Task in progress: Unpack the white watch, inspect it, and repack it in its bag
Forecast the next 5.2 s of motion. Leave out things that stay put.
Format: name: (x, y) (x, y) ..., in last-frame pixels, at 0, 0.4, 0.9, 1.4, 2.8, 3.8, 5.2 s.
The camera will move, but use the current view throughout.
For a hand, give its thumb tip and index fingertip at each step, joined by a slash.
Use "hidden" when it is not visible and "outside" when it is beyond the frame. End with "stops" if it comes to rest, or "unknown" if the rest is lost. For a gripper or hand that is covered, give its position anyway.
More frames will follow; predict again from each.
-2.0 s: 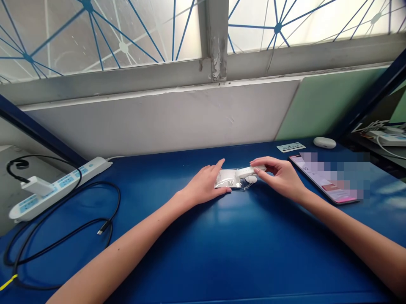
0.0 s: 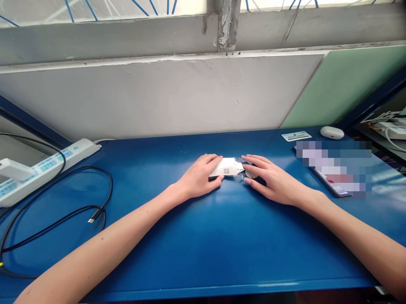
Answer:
left hand: (222, 177)/(225, 159) (226, 178)/(227, 160) (226, 179)/(228, 161) (222, 174)/(227, 160) (221, 173)/(226, 160) (222, 167)/(234, 161) (224, 189)/(226, 158)
right hand: (247, 182)/(238, 169) (246, 183)/(239, 171) (242, 194)/(237, 178) (250, 169)/(246, 162) (240, 173)/(230, 164) (245, 159)/(242, 156) (241, 187)/(235, 154)

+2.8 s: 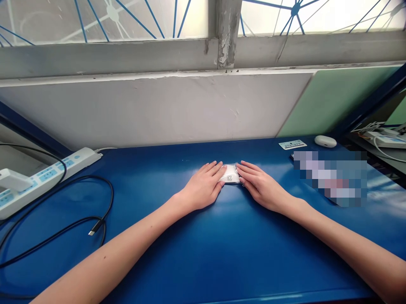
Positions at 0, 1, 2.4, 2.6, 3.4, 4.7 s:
left hand: (223, 182)/(227, 168) (224, 176)/(235, 169) (226, 197)/(227, 167) (226, 197)/(227, 166) (229, 196)/(226, 165) (225, 185)/(223, 165)
right hand: (241, 181)/(232, 173) (246, 168)/(243, 165) (243, 195)/(236, 162) (243, 194)/(236, 162) (243, 194)/(237, 161) (303, 155)/(298, 145)

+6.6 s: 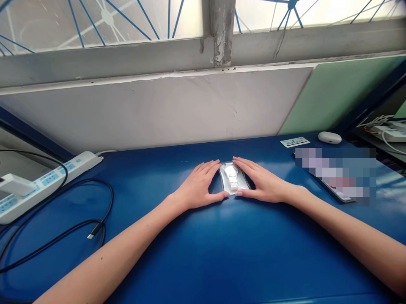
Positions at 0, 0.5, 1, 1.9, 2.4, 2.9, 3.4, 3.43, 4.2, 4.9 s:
left hand: (229, 196)/(223, 166) (217, 182)/(221, 166) (221, 183)/(223, 166) (224, 191)/(218, 164) stops
right hand: (236, 194)/(231, 161) (242, 178)/(235, 164) (245, 178)/(236, 163) (246, 185)/(238, 164) stops

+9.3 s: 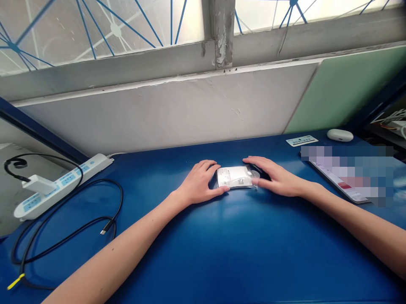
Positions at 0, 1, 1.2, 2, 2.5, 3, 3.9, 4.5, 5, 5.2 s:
right hand: (251, 180)/(242, 161) (250, 174)/(237, 166) (252, 175)/(235, 165) (252, 173)/(251, 176) (248, 179)/(242, 171) (247, 182)/(243, 177) (247, 184)/(242, 180) (248, 185)/(244, 180) stops

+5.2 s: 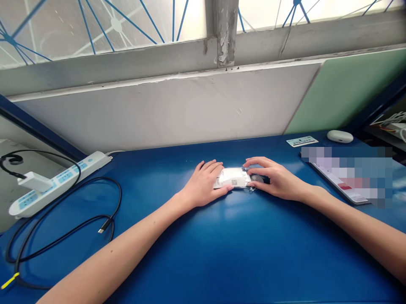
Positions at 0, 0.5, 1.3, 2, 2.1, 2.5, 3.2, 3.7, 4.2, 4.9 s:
white wristwatch: hidden (249, 177) (250, 176) (253, 173) (253, 173) (252, 174) (270, 146) (255, 169) (242, 132) (234, 145)
clear plastic bag with white card and tag: (233, 178) (233, 178) (234, 179) (233, 177) (233, 177) (233, 178) (236, 180) (244, 180) stops
left hand: (231, 188)/(227, 168) (232, 187)/(227, 168) (232, 190)/(226, 169) (231, 188)/(226, 169) (231, 188)/(226, 170) (232, 188)/(226, 169) (235, 190)/(227, 167) (247, 181)/(245, 162) (241, 161)/(247, 170) (243, 165)/(257, 175)
right hand: (250, 184)/(246, 179) (254, 182)/(246, 176) (247, 183)/(244, 171) (254, 180)/(250, 166) (251, 182)/(246, 170) (251, 180)/(244, 174) (274, 149)/(270, 144) (257, 172)/(253, 166) (233, 128)/(230, 144) (233, 131)/(214, 138)

